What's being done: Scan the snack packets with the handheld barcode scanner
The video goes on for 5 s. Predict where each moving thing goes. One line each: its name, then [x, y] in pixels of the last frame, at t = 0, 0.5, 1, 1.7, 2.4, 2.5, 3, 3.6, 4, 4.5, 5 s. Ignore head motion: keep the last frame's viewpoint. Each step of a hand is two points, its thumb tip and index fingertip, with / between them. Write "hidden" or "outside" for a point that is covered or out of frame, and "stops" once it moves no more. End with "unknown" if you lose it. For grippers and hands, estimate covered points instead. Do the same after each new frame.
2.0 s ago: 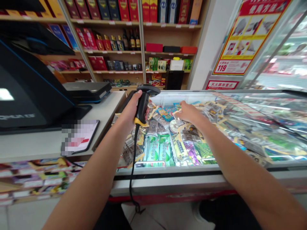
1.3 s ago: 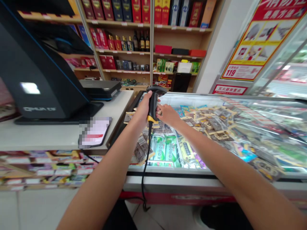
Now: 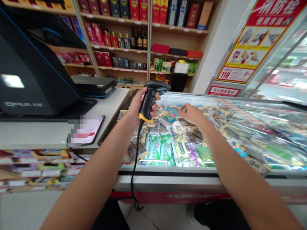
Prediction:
black and yellow barcode scanner: [150, 99] [146, 101] [156, 107] [157, 108] [141, 98] [140, 96] [147, 103] [147, 102] [143, 100] [145, 102] [156, 108]
clear snack packet with tan edges: hidden [155, 111] [168, 108] [170, 109] hidden hidden hidden hidden hidden hidden hidden
clear snack packet with tan edges: hidden hidden hidden hidden [154, 109] [154, 108] [167, 107] [176, 111] hidden hidden hidden
clear snack packet with tan edges: hidden hidden hidden hidden hidden hidden hidden hidden [158, 109] [166, 110] [175, 111]
left hand: [147, 85]/[160, 97] [142, 90]/[156, 97] [154, 97]/[163, 106] [154, 98]/[163, 106] [135, 89]/[146, 95] [133, 88]/[145, 95] [143, 96]/[155, 100] [143, 95]/[152, 102] [138, 92]/[148, 99] [142, 93]/[150, 102] [155, 97]/[163, 108]
right hand: [178, 112]/[181, 111] [153, 113]/[156, 109] [170, 106]/[168, 103] [173, 104]/[171, 104] [152, 106]/[155, 101] [152, 109]/[155, 103] [172, 106]/[173, 106] [180, 108]/[180, 109] [156, 106]/[162, 106] unknown

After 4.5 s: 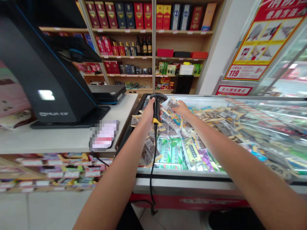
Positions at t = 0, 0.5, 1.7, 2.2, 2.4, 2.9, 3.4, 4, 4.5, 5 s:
black and yellow barcode scanner: [157, 107] [168, 113] [157, 106] [169, 115] [170, 115] [157, 102] [158, 104] [168, 115] [162, 107] [159, 103]
clear snack packet with tan edges: [176, 113] [185, 114] hidden hidden hidden hidden hidden hidden hidden hidden
clear snack packet with tan edges: hidden hidden [161, 122] [181, 114] [182, 115] [189, 124] hidden hidden hidden hidden
clear snack packet with tan edges: hidden hidden hidden hidden hidden [156, 132] [171, 120] [184, 110] [189, 127] hidden
clear snack packet with tan edges: [149, 152] [149, 152] [149, 152] [149, 152] [149, 152] [149, 152] [149, 152] [149, 152] [149, 152] [159, 142]
left hand: [154, 99]/[162, 106] [167, 102]/[175, 113] [154, 94]/[165, 102] [172, 103]/[176, 117] [173, 104]/[178, 118] [154, 91]/[167, 100] [155, 92]/[167, 102] [172, 105]/[176, 118] [161, 96]/[171, 105] [156, 91]/[169, 101]

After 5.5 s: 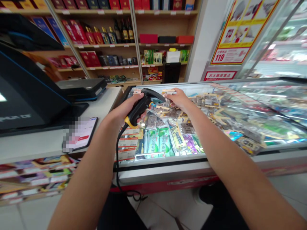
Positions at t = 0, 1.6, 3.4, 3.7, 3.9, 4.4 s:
black and yellow barcode scanner: [141, 105] [136, 104] [129, 95] [143, 103] [148, 107] [145, 104]
clear snack packet with tan edges: hidden hidden hidden [163, 103] [172, 102] [173, 94]
left hand: [143, 93]/[150, 108] [138, 92]/[141, 98] [123, 83]/[135, 94] [143, 91]/[150, 106] [149, 95]/[155, 110] [145, 92]/[153, 106]
right hand: [164, 95]/[167, 93] [156, 109]/[156, 102] unknown

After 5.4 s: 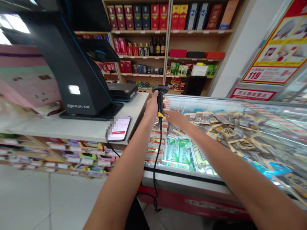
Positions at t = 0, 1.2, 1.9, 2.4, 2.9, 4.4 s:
black and yellow barcode scanner: [160, 100] [182, 118] [154, 96] [154, 97] [172, 106] [174, 107]
clear snack packet with tan edges: [163, 121] [202, 113] hidden hidden hidden hidden
clear snack packet with tan edges: [163, 118] [163, 118] [163, 118] [181, 115] [197, 112] hidden
left hand: [157, 89]/[165, 99] [188, 109]/[186, 123] [151, 84]/[161, 93] [148, 84]/[160, 94] [172, 95]/[179, 107] [175, 94]/[183, 107]
right hand: [165, 115]/[164, 114] [204, 105]/[200, 106] [171, 119]/[171, 113] unknown

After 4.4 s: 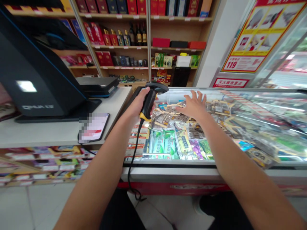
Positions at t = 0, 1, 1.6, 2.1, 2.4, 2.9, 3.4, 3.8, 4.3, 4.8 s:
black and yellow barcode scanner: [150, 100] [156, 108] [156, 103] [175, 105] [187, 98] [181, 121] [181, 120] [186, 111] [187, 116] [185, 119]
clear snack packet with tan edges: hidden [184, 95] [180, 108] hidden hidden hidden hidden hidden hidden hidden
clear snack packet with tan edges: hidden hidden hidden hidden [166, 118] [158, 121] [158, 120] [144, 115] [139, 116] [139, 116]
left hand: [149, 85]/[159, 99] [161, 96]/[163, 113] [155, 94]/[164, 103] [172, 111]/[167, 108] [169, 121]/[164, 112] [154, 126]/[163, 118] [148, 123]/[160, 117] [146, 115]/[153, 109] [169, 123]/[170, 112] [164, 124]/[171, 113]
right hand: [174, 109]/[182, 100] [179, 96]/[181, 92] [181, 102]/[190, 93] [168, 103]/[170, 103] [179, 99]/[183, 99] [185, 130]/[187, 128] [185, 129]/[187, 127] [187, 120]/[187, 118] [188, 126]/[194, 125] [189, 127]/[194, 126]

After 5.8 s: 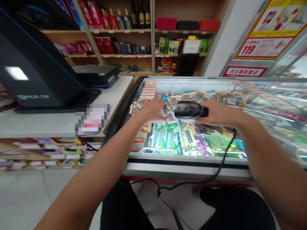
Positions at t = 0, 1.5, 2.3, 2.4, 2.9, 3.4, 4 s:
black and yellow barcode scanner: [190, 111] [197, 98] [190, 111] [191, 111] [192, 106] [198, 99] [202, 103]
clear snack packet with tan edges: hidden [185, 112] [169, 108] [169, 109] [166, 95] [151, 96] [148, 97]
left hand: [166, 119]/[165, 106] [181, 122]/[181, 108] [163, 115]/[171, 100] [164, 115]/[173, 100] [160, 104]/[161, 90] [155, 101]/[150, 94] [175, 121]/[178, 112]
right hand: [193, 120]/[197, 119] [197, 108]/[199, 107] [194, 121]/[199, 119] [194, 121]/[199, 120] [195, 118]/[198, 116] [197, 109]/[202, 109] [201, 113]/[210, 116]

